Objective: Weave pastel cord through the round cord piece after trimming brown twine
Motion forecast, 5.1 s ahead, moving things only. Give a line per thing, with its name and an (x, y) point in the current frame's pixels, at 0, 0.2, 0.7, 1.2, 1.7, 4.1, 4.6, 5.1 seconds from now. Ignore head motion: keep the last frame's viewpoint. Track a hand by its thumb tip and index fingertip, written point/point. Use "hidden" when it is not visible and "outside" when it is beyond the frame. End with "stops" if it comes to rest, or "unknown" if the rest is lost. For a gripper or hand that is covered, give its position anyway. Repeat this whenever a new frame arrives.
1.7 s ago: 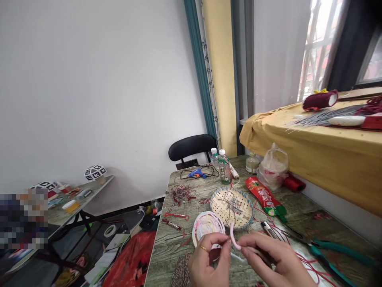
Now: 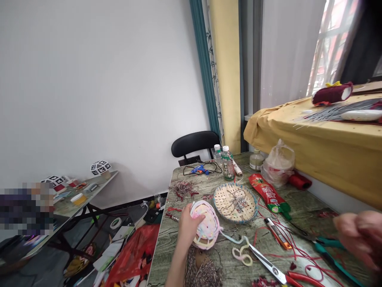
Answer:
round pastel woven cord piece: (205, 225) (209, 224) (217, 231) (211, 229) (210, 229) hidden (244, 275) (244, 274)
short blue and yellow cord piece: (241, 252) (241, 252) (241, 252) (262, 251) hidden hidden hidden (300, 209)
left hand: (199, 206)/(196, 202) (205, 208)/(198, 201) (212, 212)/(202, 202) (204, 209)/(191, 201) (202, 207)/(191, 200) unknown

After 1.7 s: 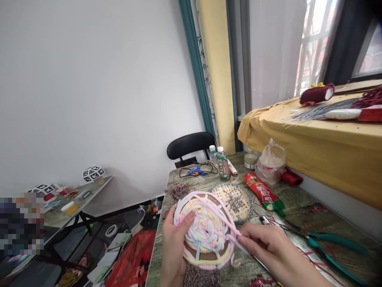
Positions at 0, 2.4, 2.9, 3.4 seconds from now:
round pastel woven cord piece: (205, 230) hidden (238, 275) (238, 274)

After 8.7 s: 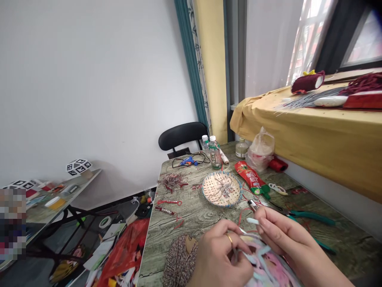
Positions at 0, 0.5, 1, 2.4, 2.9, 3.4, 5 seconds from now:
round pastel woven cord piece: (266, 265) (256, 259) (259, 266) (269, 265) (254, 257) (242, 249) (204, 214)
left hand: (241, 261)/(257, 259) (221, 251)/(235, 253) (239, 282)/(258, 247) unknown
right hand: (256, 218)/(260, 236) (281, 206)/(284, 222) (276, 201)/(284, 225) (296, 190)/(304, 219) (284, 184)/(282, 185) (251, 245)/(242, 232) unknown

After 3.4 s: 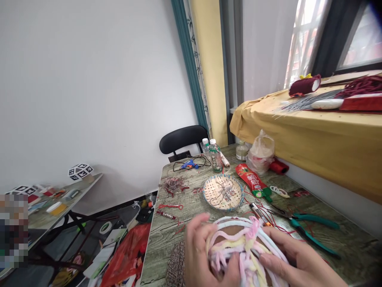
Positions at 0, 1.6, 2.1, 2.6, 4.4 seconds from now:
round pastel woven cord piece: (244, 254) (205, 218) (206, 217) (210, 223) (206, 212)
long pastel cord: hidden hidden (229, 223) (235, 216) (212, 254)
left hand: (230, 247)/(214, 221) (192, 204)/(188, 200) (187, 204)/(181, 199) (191, 207)/(184, 199) (189, 201)/(183, 197)

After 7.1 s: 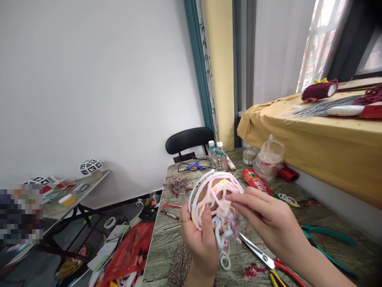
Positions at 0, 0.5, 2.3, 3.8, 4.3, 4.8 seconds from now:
round pastel woven cord piece: (216, 206) (219, 209) (199, 208) (209, 202) (189, 183) (193, 182)
long pastel cord: (225, 247) (230, 249) hidden (280, 248) (249, 245) (227, 243)
left hand: (203, 203)/(194, 197) (211, 199)/(208, 194) (190, 192)/(186, 192) (192, 193)/(187, 192) (176, 176)/(171, 176) (181, 176)/(179, 174)
right hand: (238, 202)/(228, 202) (235, 210)/(232, 219) unknown

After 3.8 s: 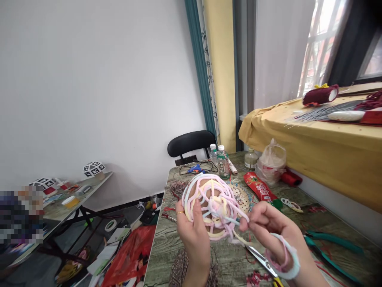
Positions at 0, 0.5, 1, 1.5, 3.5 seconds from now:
round pastel woven cord piece: (210, 206) (190, 187) (194, 186) (213, 193) (174, 234)
long pastel cord: (281, 254) (250, 251) (228, 249) (233, 246) (254, 190)
left hand: (193, 198)/(188, 196) (177, 180)/(173, 180) (183, 180)/(180, 178) (207, 194)/(207, 186) (175, 207)/(174, 207)

